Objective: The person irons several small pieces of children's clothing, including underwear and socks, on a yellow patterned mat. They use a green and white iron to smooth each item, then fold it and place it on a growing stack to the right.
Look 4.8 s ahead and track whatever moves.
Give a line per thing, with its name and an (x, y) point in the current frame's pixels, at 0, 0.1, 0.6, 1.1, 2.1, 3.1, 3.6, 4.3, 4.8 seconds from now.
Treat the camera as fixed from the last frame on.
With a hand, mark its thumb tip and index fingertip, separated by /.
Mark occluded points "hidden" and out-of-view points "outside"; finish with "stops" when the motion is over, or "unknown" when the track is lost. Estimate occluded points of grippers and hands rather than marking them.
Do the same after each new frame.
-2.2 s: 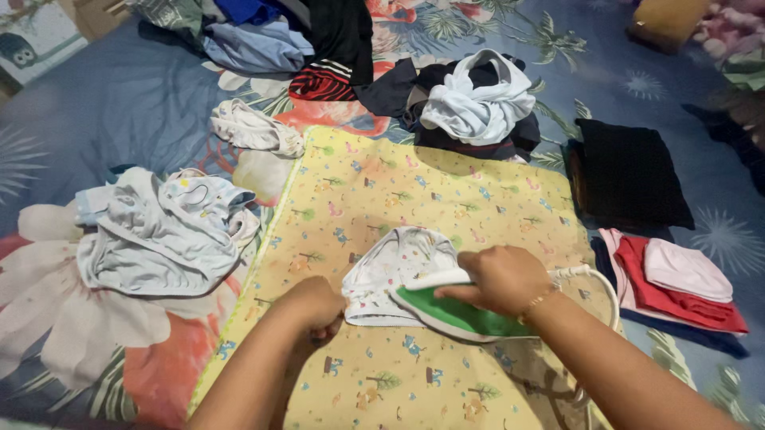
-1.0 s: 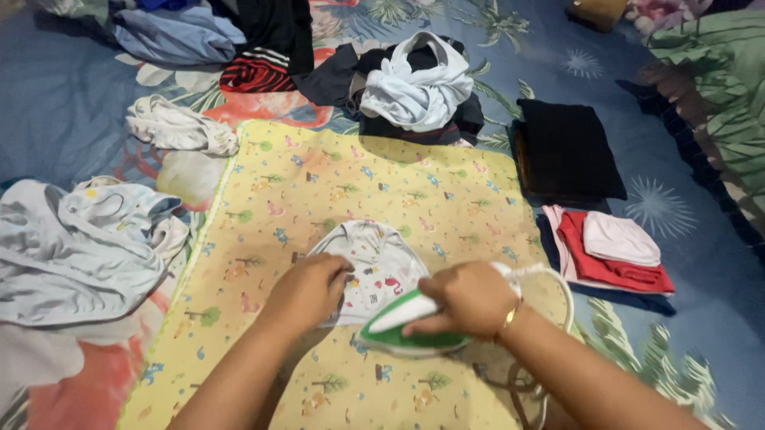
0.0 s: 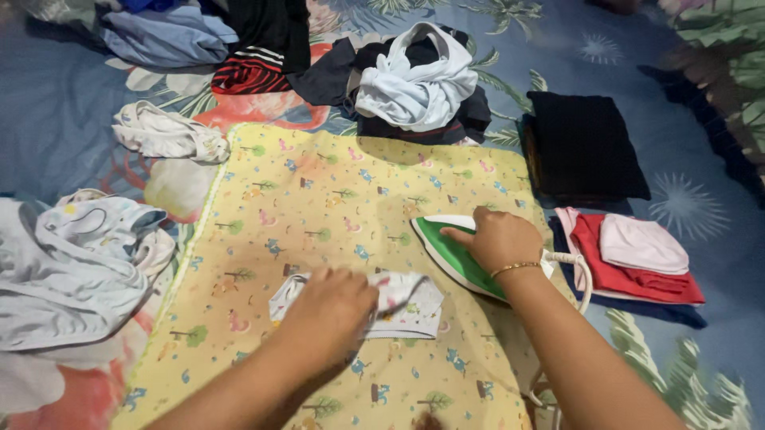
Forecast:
green and white iron: (476, 253) (475, 252) (467, 245) (352, 290) (489, 265) (454, 250) (407, 322) (502, 275) (503, 275)
white underwear with colorful print: (365, 305) (359, 306) (359, 315) (306, 336) (376, 319) (441, 328) (441, 328) (423, 308) (425, 269)
left hand: (365, 311)/(366, 302) (359, 339)/(361, 330) (289, 296)/(273, 290) (274, 310)/(267, 319) (305, 279)/(289, 288) (339, 243)/(315, 232) (297, 244)/(271, 238) (401, 287)/(373, 301) (404, 321)/(421, 286)
right hand: (443, 233)/(481, 229) (443, 232)/(480, 228) (431, 231)/(472, 226) (304, 282)/(349, 271) (458, 242)/(496, 240) (427, 233)/(469, 228) (383, 346)/(419, 313) (470, 254)/(511, 252) (472, 250)/(509, 250)

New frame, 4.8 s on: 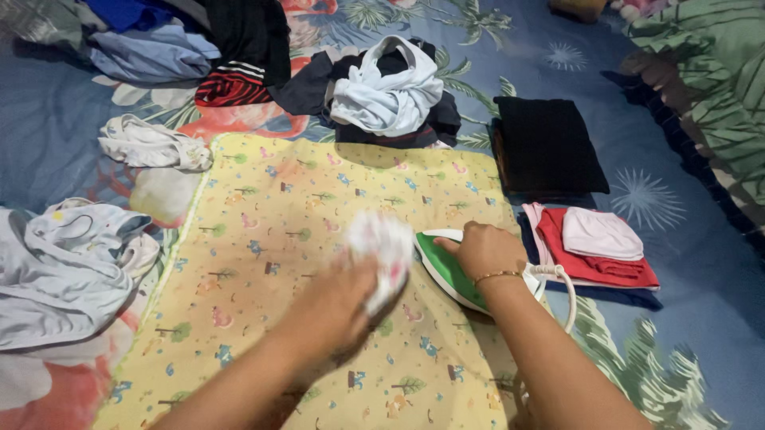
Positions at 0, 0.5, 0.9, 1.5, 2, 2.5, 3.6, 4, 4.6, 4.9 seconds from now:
green and white iron: (472, 269) (469, 262) (389, 279) (396, 265) (361, 318) (484, 286) (492, 287) stops
white underwear with colorful print: (378, 253) (376, 299) (358, 316) (363, 310) (363, 310) (375, 297) (678, 180) (650, 188) (607, 221) (600, 231)
left hand: (367, 307)/(382, 274) (341, 295)/(326, 275) (335, 305)/(306, 283) (314, 282)/(300, 281) (279, 225)/(272, 225) (353, 285)/(352, 288) (681, 155)/(669, 191) (634, 171)/(639, 178) (565, 211)/(564, 210) (588, 184)/(574, 160)
right hand: (436, 243)/(472, 242) (430, 232)/(470, 233) (349, 253)/(389, 251) (356, 242)/(398, 237) (328, 332)/(364, 304) (457, 270)/(495, 262) (666, 196)/(666, 179) (670, 192)/(648, 193) (633, 223)/(649, 205) (636, 183)/(648, 164)

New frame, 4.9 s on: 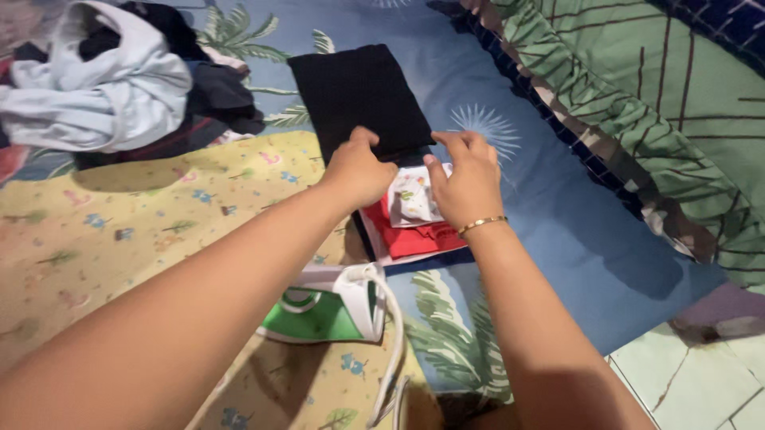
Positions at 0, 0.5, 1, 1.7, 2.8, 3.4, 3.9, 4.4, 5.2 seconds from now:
cartoon underwear with teal waistband: outside outside outside (38, 259) (103, 379) (99, 346) (119, 349) (126, 417) (137, 389)
left hand: (388, 167)/(372, 140) (147, 290)/(118, 221) outside outside outside outside outside outside outside
right hand: (428, 159)/(435, 134) (219, 248)/(228, 204) outside outside outside/(16, 406) (78, 398)/(80, 392) (101, 393)/(97, 343) (134, 377)/(131, 347) outside

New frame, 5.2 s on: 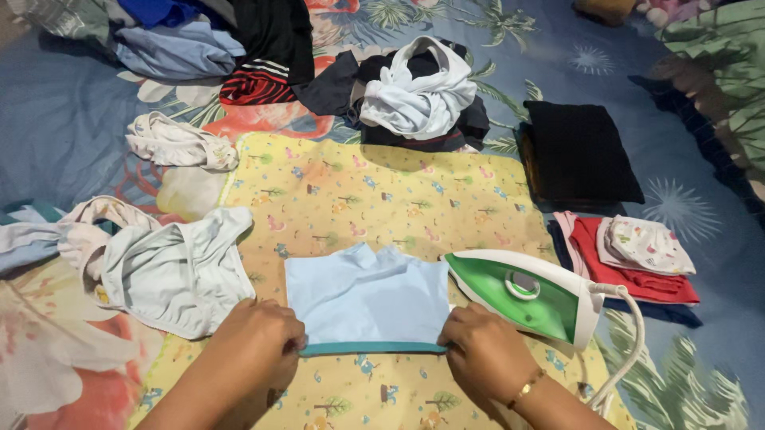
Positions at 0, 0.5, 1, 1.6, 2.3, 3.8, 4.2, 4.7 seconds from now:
green and white iron: (524, 295) (524, 295) (524, 295) (524, 295) (524, 295) (378, 308) (381, 311) (343, 316)
cartoon underwear with teal waistband: (368, 301) (370, 301) (367, 302) (371, 302) (372, 300) (328, 311) (330, 310) (368, 297)
left hand: (288, 354)/(296, 348) (342, 273)/(336, 251) (326, 264)/(319, 244) (348, 307)/(336, 311) (364, 303)/(356, 269) (292, 311)/(290, 332) (301, 334)/(289, 349) (296, 338)/(290, 360)
right hand: (453, 350)/(444, 345) (407, 283)/(412, 271) (401, 271)/(399, 246) (392, 303)/(403, 283) (393, 305)/(394, 286) (342, 278)/(384, 282) (343, 279)/(383, 282) (304, 294)/(350, 282)

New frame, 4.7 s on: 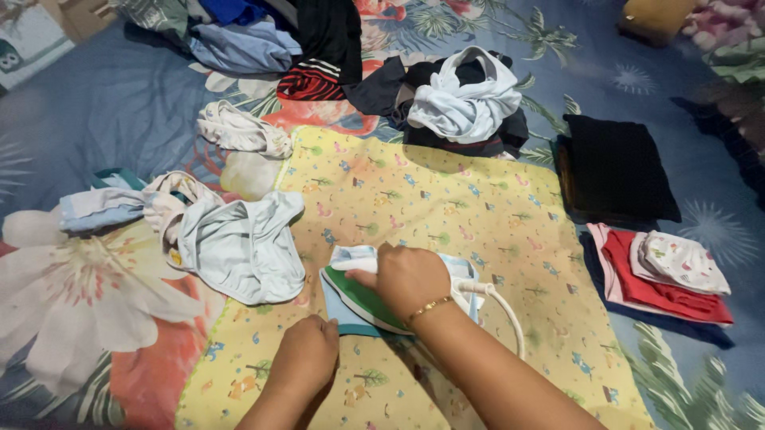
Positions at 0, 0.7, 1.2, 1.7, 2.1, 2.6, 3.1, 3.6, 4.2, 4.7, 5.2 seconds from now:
green and white iron: (385, 296) (371, 275) (368, 316) (532, 327) (456, 283) (528, 281) (527, 278) (529, 277) (495, 270) (471, 276) (475, 315)
cartoon underwear with teal waistband: (400, 287) (392, 298) (397, 278) (400, 293) (401, 297) (401, 295) (440, 285) (449, 291) (454, 307) (456, 313) (449, 293)
left hand: (334, 316)/(326, 336) (335, 326)/(324, 344) (304, 239)/(292, 253) (395, 298)/(382, 262) (375, 286)/(363, 258) (341, 291)/(310, 276) (481, 297)/(457, 261) (497, 315)/(477, 274) (424, 312)/(392, 293) (419, 326)/(396, 316) (362, 263)/(348, 268)
right hand: (348, 274)/(389, 268) (329, 251)/(368, 248) (330, 311)/(375, 295) (506, 317)/(542, 302) (416, 254)/(452, 258) (496, 243)/(532, 255) (497, 239)/(530, 253) (497, 240)/(528, 254) (462, 258)/(496, 252) (440, 275)/(470, 260) (443, 314)/(474, 295)

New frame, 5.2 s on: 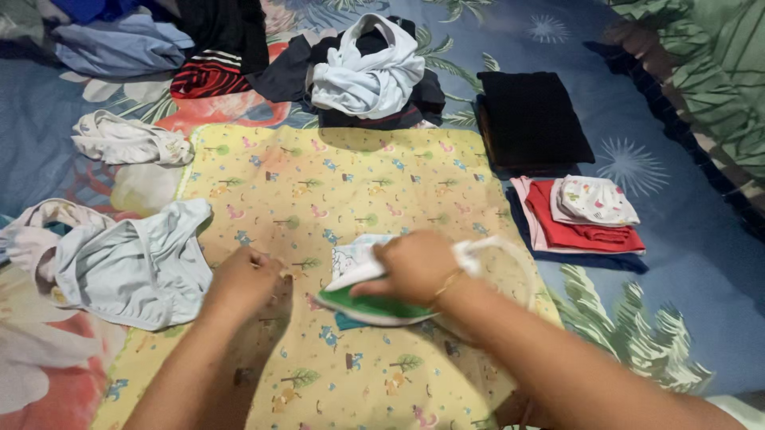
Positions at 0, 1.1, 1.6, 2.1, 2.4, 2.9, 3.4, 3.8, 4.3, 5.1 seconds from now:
green and white iron: (388, 293) (491, 256) (446, 252) (397, 243) (423, 237) (334, 265) (435, 249) (443, 240) (471, 258) (471, 258)
cartoon underwear with teal waistband: (362, 275) (321, 200) (337, 256) (328, 258) (330, 253) (336, 220) (333, 254) (361, 199) (586, 171) (594, 190)
left hand: (276, 261)/(264, 268) (349, 240)/(358, 207) (304, 254)/(294, 232) (289, 251)/(280, 253) (286, 251)/(279, 249) (218, 241)/(219, 229) (315, 257)/(290, 246) (354, 205)/(344, 200) (569, 125)/(592, 130) (554, 178)/(541, 166)
right hand: (356, 298)/(390, 272) (458, 227)/(498, 224) (411, 214)/(448, 217) (358, 214)/(388, 210) (382, 199)/(416, 204) (289, 240)/(326, 236) (407, 218)/(439, 219) (408, 203)/(430, 180) (626, 182)/(596, 157) (618, 195)/(632, 166)

